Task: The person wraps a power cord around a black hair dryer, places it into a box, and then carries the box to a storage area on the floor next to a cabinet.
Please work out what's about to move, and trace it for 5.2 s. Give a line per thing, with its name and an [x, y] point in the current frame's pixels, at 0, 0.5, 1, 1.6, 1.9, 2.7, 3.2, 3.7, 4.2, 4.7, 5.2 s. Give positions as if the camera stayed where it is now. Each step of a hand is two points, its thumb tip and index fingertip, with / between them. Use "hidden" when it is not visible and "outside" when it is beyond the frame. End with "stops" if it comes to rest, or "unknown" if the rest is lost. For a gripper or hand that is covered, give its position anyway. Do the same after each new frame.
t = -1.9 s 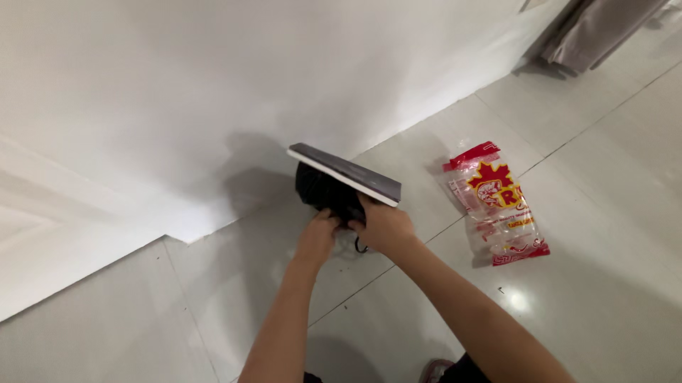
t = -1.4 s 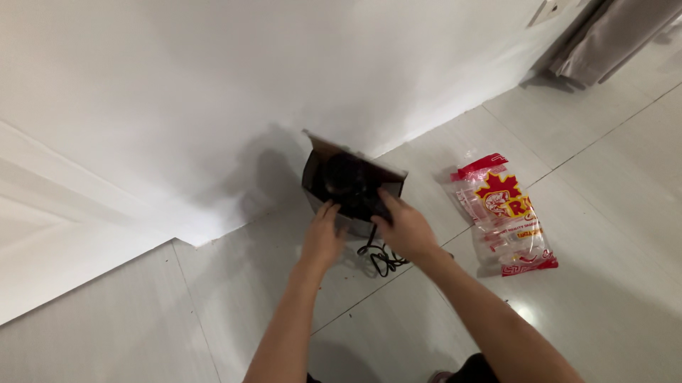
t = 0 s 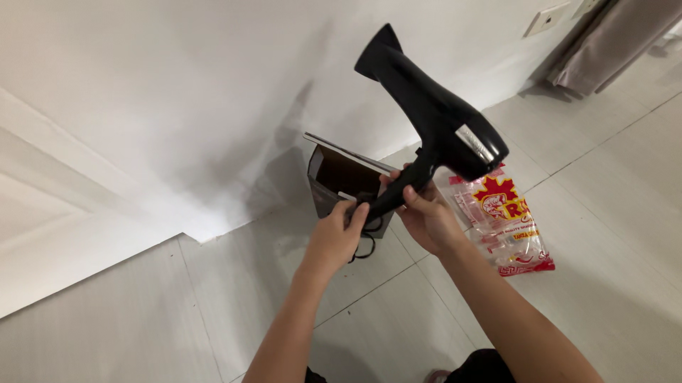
black hair dryer with cord: [439, 122] [447, 140] [416, 146] [397, 161] [406, 167] [349, 137] [314, 128] [311, 124] [347, 139] [402, 156] [396, 161]
left hand: [365, 205]/[354, 205] [356, 204]/[357, 183] [389, 229]/[361, 195] [382, 211]/[357, 205] [382, 203]/[358, 190] [325, 179]/[338, 217] [297, 171]/[315, 209] [319, 179]/[314, 198] [353, 198]/[326, 209] [408, 248]/[362, 217] [393, 238]/[353, 219]
right hand: [407, 188]/[406, 169] [394, 193]/[397, 173] [369, 220]/[370, 193] [367, 227]/[359, 209] [377, 210]/[375, 195] [425, 172]/[414, 177] [397, 202]/[400, 196] [424, 177]/[417, 179] [439, 219]/[425, 218] [394, 195]/[392, 198] [373, 219]/[377, 207]

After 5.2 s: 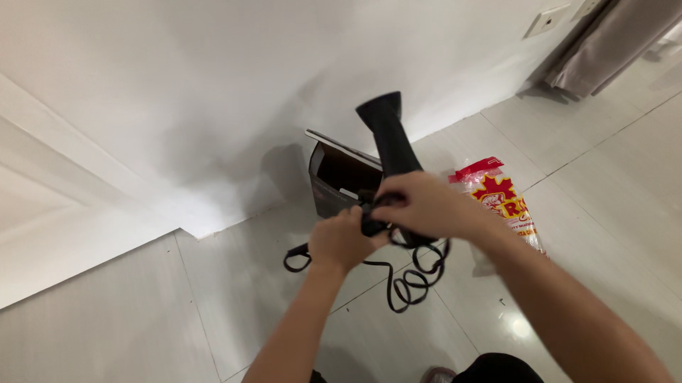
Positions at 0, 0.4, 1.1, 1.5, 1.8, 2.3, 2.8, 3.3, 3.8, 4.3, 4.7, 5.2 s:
black hair dryer with cord: [399, 160] [388, 170] [402, 209] [395, 209] [376, 191] [333, 148] [363, 146] [366, 138] [377, 130] [441, 143] [469, 159] [450, 159]
left hand: [394, 236]/[355, 217] [382, 230]/[340, 216] [362, 240]/[348, 235] [356, 224]/[345, 252] [330, 208]/[357, 234] [314, 183]/[336, 209] [345, 184]/[357, 189] [354, 182]/[340, 164] [380, 195]/[354, 177] [380, 215]/[382, 175] [414, 217]/[393, 188] [403, 214]/[414, 228]
right hand: [375, 215]/[379, 204] [460, 196]/[461, 177] [489, 149]/[492, 141] [459, 130]/[457, 126] [430, 177]/[426, 177] [426, 223]/[425, 233] [383, 227]/[372, 200] [398, 186]/[386, 190] [398, 181]/[391, 197] [401, 176]/[398, 192] [419, 176]/[410, 181] [421, 187]/[392, 181]

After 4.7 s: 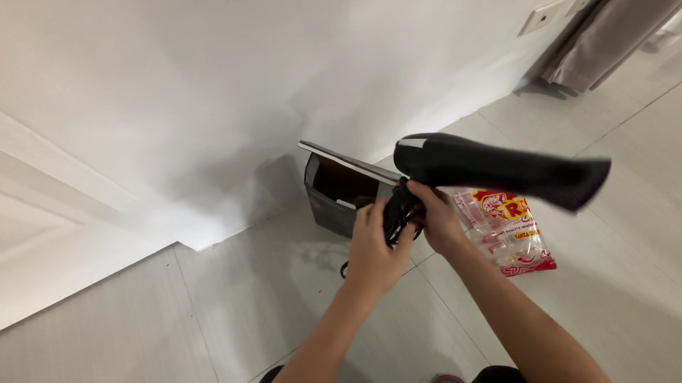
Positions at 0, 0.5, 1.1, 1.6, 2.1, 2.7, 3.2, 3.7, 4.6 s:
black hair dryer with cord: [464, 165] [444, 166] [405, 141] [374, 125] [352, 121] [337, 117] [344, 115] [349, 107] [386, 120]
left hand: [411, 226]/[388, 198] [399, 224]/[411, 238] [400, 220]/[396, 220] [384, 212]/[378, 202] [372, 206]/[363, 197] [335, 189]/[340, 188] [336, 194]/[335, 189] [361, 198]/[339, 187] [350, 211]/[338, 184]
right hand: [413, 183]/[405, 188] [417, 196]/[387, 190] [404, 196]/[393, 179] [395, 193]/[389, 179] [386, 197]/[380, 188] [437, 180]/[435, 192] [426, 171]/[417, 178] [438, 171]/[431, 181] [387, 194]/[381, 177]

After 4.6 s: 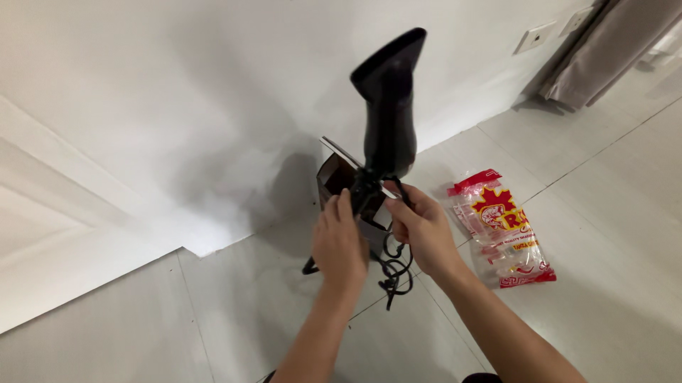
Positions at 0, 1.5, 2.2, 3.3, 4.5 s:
black hair dryer with cord: [390, 130] [427, 143] [409, 142] [403, 140] [421, 135]
left hand: [354, 217]/[344, 190] [375, 206]/[380, 204] [382, 245]/[403, 233] [392, 223]/[378, 201] [373, 207]/[397, 242]
right hand: [390, 200]/[385, 184] [412, 184]/[404, 184] [418, 195]/[405, 196] [414, 182]/[410, 196] [410, 200]/[389, 189]

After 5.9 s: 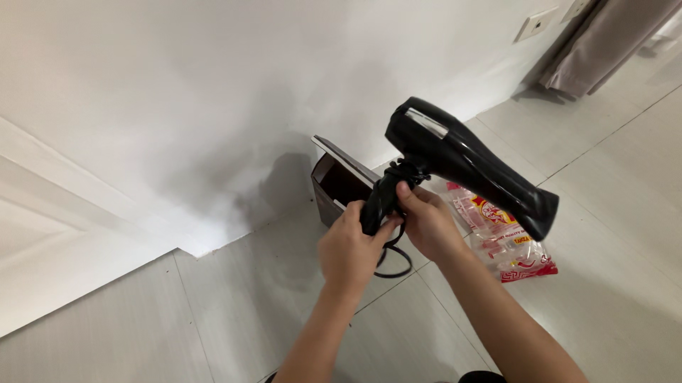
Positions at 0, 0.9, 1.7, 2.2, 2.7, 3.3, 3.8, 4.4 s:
black hair dryer with cord: [448, 151] [413, 155] [398, 135] [413, 142] [420, 131] [415, 138] [420, 128] [412, 125]
left hand: [400, 219]/[368, 214] [361, 217]/[390, 252] [381, 212]/[381, 213] [395, 220]/[381, 208] [393, 220]/[372, 194] [387, 224]/[363, 204] [359, 201]/[396, 237] [396, 228]/[392, 233]
right hand: [404, 181]/[387, 187] [393, 209]/[381, 187] [397, 205]/[387, 187] [407, 197]/[398, 196] [409, 181]/[398, 198] [403, 188]/[395, 191] [417, 194]/[392, 185] [407, 190]/[394, 189]

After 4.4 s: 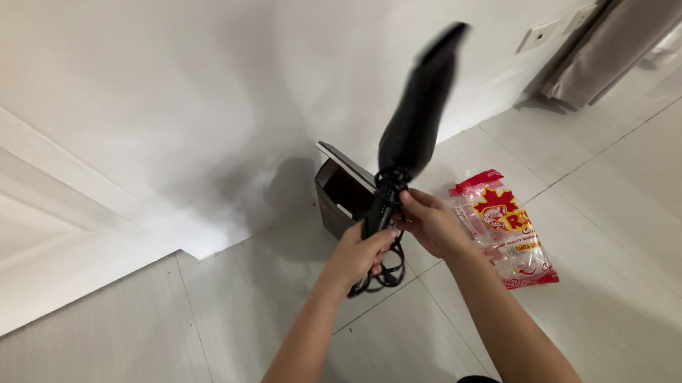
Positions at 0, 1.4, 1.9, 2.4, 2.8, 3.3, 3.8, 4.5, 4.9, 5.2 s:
black hair dryer with cord: [411, 130] [410, 161] [429, 149] [404, 139] [396, 126] [393, 124] [453, 153] [455, 166] [454, 166] [411, 130]
left hand: [395, 230]/[391, 235] [366, 212]/[385, 241] [391, 224]/[411, 232] [397, 222]/[398, 229] [391, 220]/[383, 213] [380, 220]/[363, 196] [368, 230]/[376, 193] [371, 207]/[374, 222] [376, 207]/[376, 198] [348, 192]/[350, 181]
right hand: [406, 193]/[393, 192] [402, 196]/[388, 190] [427, 197]/[394, 177] [415, 188]/[394, 188] [412, 186]/[391, 195] [401, 194]/[390, 204] [401, 186]/[387, 198] [400, 207]/[380, 195] [392, 215]/[380, 203] [392, 218]/[383, 209]

